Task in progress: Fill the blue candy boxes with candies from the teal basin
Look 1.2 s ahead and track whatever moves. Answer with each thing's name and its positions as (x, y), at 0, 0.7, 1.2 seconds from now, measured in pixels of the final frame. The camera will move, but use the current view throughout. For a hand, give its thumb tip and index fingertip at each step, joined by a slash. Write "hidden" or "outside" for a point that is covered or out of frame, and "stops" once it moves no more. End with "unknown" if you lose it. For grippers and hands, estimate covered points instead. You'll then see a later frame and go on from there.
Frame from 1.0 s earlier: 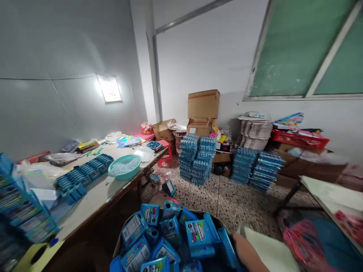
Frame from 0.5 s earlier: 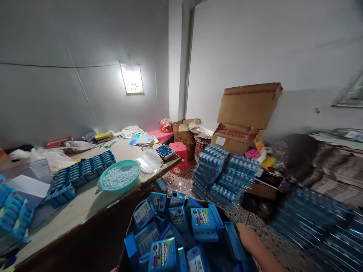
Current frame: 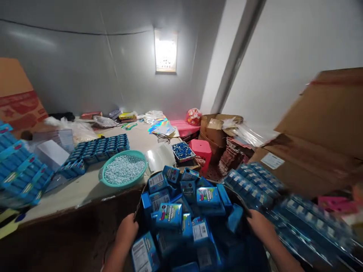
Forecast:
cardboard tray of blue candy boxes: (190, 223) (213, 169) (193, 141)
left hand: (134, 224)/(139, 223) (161, 167)/(157, 172) (152, 141)/(149, 144)
right hand: (249, 217)/(245, 217) (244, 152)/(243, 155) (223, 131)/(222, 133)

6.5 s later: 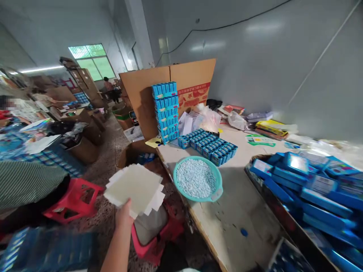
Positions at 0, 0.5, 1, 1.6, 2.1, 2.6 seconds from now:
stack of clear plastic sheets: hidden hidden (122, 193) (67, 256) (67, 200) (66, 173)

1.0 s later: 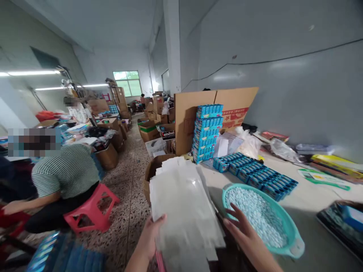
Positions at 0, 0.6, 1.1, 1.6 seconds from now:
stack of clear plastic sheets: (183, 212) outside (123, 206) (116, 175)
left hand: (166, 211)/(161, 210) (126, 271)/(127, 254) (77, 192)/(78, 195) (110, 166)/(104, 168)
right hand: (227, 216)/(228, 203) (176, 262)/(176, 243) (136, 198)/(139, 200) unknown

